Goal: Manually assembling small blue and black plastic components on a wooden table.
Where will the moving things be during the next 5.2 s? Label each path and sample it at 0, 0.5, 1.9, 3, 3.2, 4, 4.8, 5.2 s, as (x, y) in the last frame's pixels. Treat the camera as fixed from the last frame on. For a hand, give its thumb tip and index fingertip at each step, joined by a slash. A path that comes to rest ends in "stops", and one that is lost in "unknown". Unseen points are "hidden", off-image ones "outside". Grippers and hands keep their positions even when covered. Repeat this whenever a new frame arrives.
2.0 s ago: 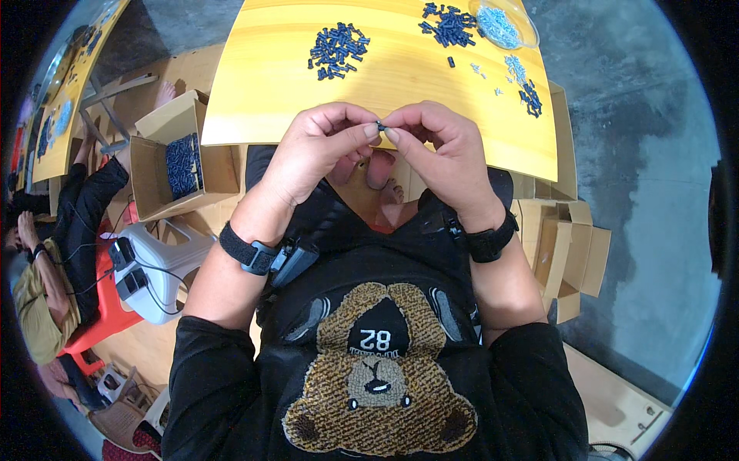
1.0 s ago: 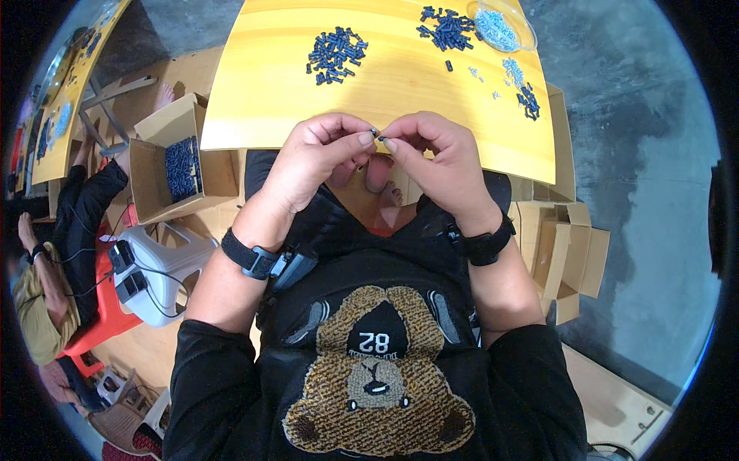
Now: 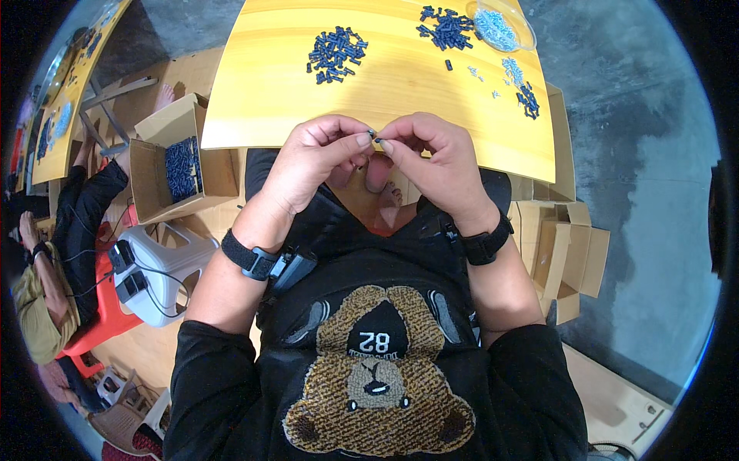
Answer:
dark blue plastic housing: (372, 134) hidden (371, 127) (382, 132) (383, 137) stops
small black plastic clip: (378, 139) (377, 141) (401, 113) (387, 131) stops
right hand: (389, 145)/(387, 138) (388, 147)/(386, 138) (406, 122)/(405, 117) (403, 135)/(399, 127) (404, 138)/(399, 130) (405, 141)/(399, 129) (395, 142)/(390, 128) (398, 138)/(396, 128)

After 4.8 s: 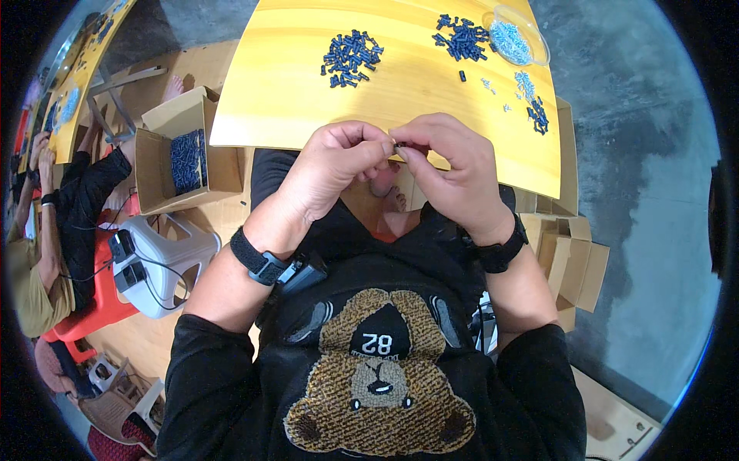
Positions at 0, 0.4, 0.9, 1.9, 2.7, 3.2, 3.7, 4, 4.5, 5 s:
dark blue plastic housing: (395, 145) (400, 145) (399, 155) (401, 157) (396, 153) (388, 169) (383, 164) (382, 162) (384, 166) (390, 176)
small black plastic clip: (401, 144) (402, 141) (402, 151) (402, 154) (395, 147) (389, 165) (384, 160) (384, 160) hidden hidden
left hand: (388, 144)/(392, 147) (390, 144)/(396, 148) (390, 157)/(401, 155) (396, 164)/(401, 166) (386, 152)/(398, 156) (384, 166)/(391, 169) (375, 162)/(382, 168) (377, 163)/(381, 170) (377, 170)/(382, 169) (381, 177)/(386, 180)
right hand: (408, 152)/(403, 138) (410, 148)/(408, 138) (413, 152)/(410, 143) (410, 165)/(406, 156) (400, 170)/(402, 142) (392, 183)/(393, 163) (392, 181)/(399, 167) (388, 181)/(399, 179) (387, 184)/(394, 183) (391, 190)/(395, 184)

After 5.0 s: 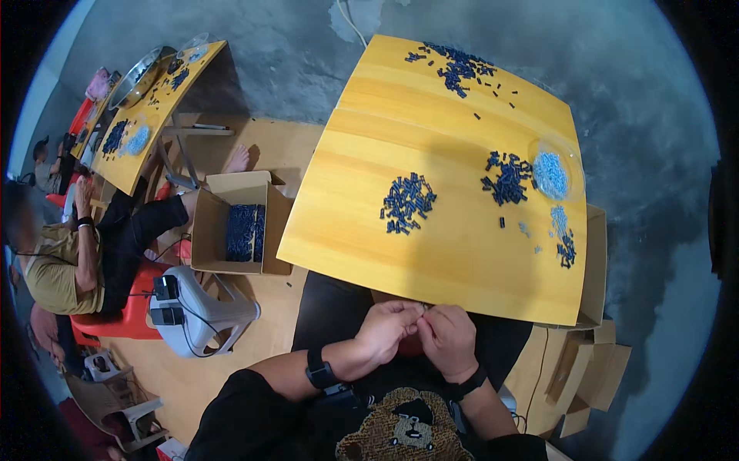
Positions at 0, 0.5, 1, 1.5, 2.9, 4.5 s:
dark blue plastic housing: (502, 222) (502, 222) (502, 222) (502, 222) (502, 222) (429, 300)
left hand: (418, 306)/(422, 308) (420, 303)/(424, 303) (309, 288)/(317, 290) (255, 219)/(263, 215) (387, 232)/(390, 221) (417, 284)/(419, 278)
right hand: (424, 320)/(428, 317) (424, 317)/(430, 316) (430, 317)/(435, 315) (431, 313)/(435, 313) (458, 240)/(459, 238) (429, 308)/(432, 291)

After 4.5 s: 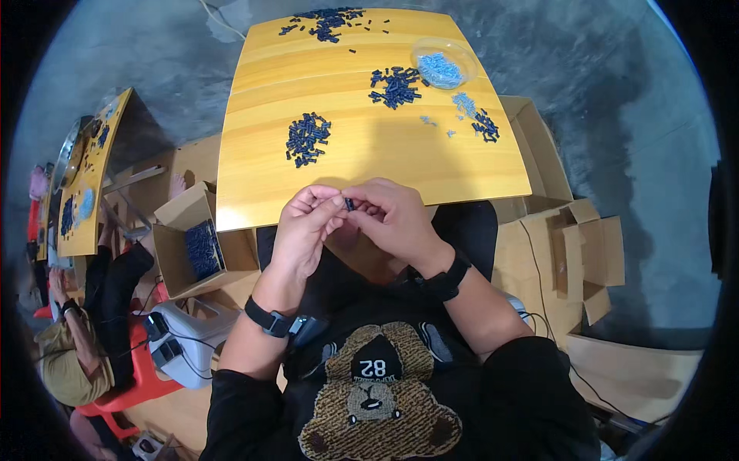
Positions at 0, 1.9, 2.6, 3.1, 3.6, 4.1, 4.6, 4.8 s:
dark blue plastic housing: (349, 204) (355, 162) (352, 159) (352, 159) (351, 159) (350, 160) (364, 168) (364, 166)
left hand: (335, 197)/(334, 192) (352, 171)/(352, 169) (352, 167)/(353, 164) (350, 166)/(353, 164) (350, 167)/(353, 164) (349, 169)/(351, 165) (360, 175)/(359, 170) (362, 175)/(361, 169)
right hand: (352, 212)/(348, 195) (451, 152)/(453, 152) (437, 124)/(438, 126) (433, 141)/(433, 140) (429, 142)/(428, 142) (433, 153)/(433, 150) (381, 160)/(379, 157) (376, 161)/(372, 159)

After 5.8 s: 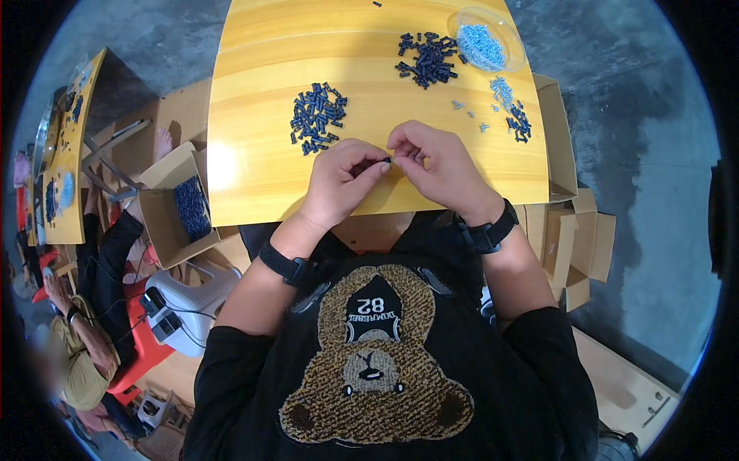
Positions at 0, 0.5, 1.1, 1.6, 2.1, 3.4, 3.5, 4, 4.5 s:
dark blue plastic housing: (387, 160) (387, 161) (382, 153) (377, 148) (390, 152) (291, 139) (291, 137) (296, 140) (302, 139)
light blue plastic pin: (393, 158) (392, 158) (384, 151) (378, 147) hidden (289, 137) (290, 136) hidden hidden
left hand: (386, 168)/(381, 162) (386, 167)/(384, 159) (380, 159)/(379, 154) (374, 154)/(374, 153) (382, 153)/(389, 153) (291, 145)/(293, 142) (292, 145)/(293, 140) (294, 147)/(295, 142) (302, 149)/(301, 140)
right hand: (402, 157)/(397, 147) (404, 157)/(397, 147) (388, 148)/(386, 137) (387, 163)/(384, 143) (393, 169)/(395, 144) (379, 161)/(380, 158) (381, 159)/(382, 156) (425, 110)/(425, 107) (432, 82)/(431, 81)

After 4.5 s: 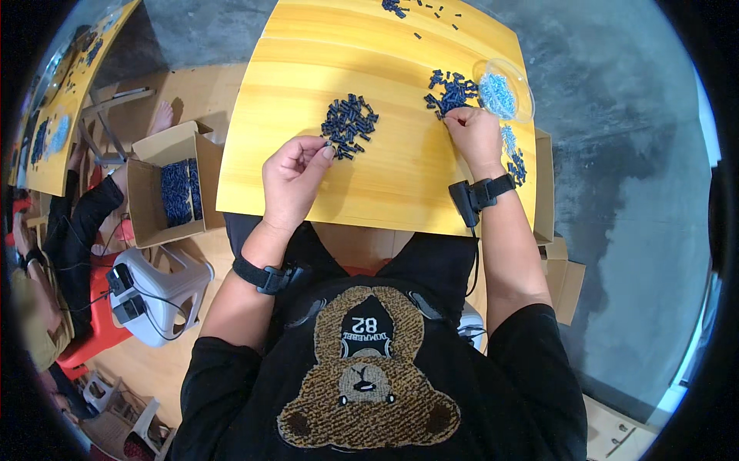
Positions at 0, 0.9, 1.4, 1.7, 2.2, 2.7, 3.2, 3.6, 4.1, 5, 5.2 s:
dark blue plastic housing: (329, 143) (328, 145) (361, 156) (392, 178) (392, 178) (393, 182) (395, 186) (395, 189) (397, 194) (383, 228) (382, 226)
light blue plastic pin: hidden hidden (364, 156) (395, 179) (396, 177) hidden hidden hidden hidden hidden hidden
small black plastic clip: hidden hidden (412, 159) (403, 176) (405, 179) (403, 181) (402, 187) (400, 187) (398, 188) (384, 223) (383, 222)
dark blue plastic housing: (441, 116) (462, 155) stops
left hand: (327, 153)/(327, 144) (328, 154)/(327, 147) (358, 166)/(358, 159) (386, 189)/(388, 181) (388, 189)/(388, 181) unknown
right hand: (451, 118)/(450, 117) (445, 141)/(445, 137) (416, 164)/(414, 159) (410, 171)/(409, 170) (411, 175)/(413, 179) (409, 176)/(411, 178) (409, 182)/(409, 183) (405, 189)/(405, 186) (398, 211)/(406, 189) (387, 240)/(393, 222) (389, 239)/(399, 227)

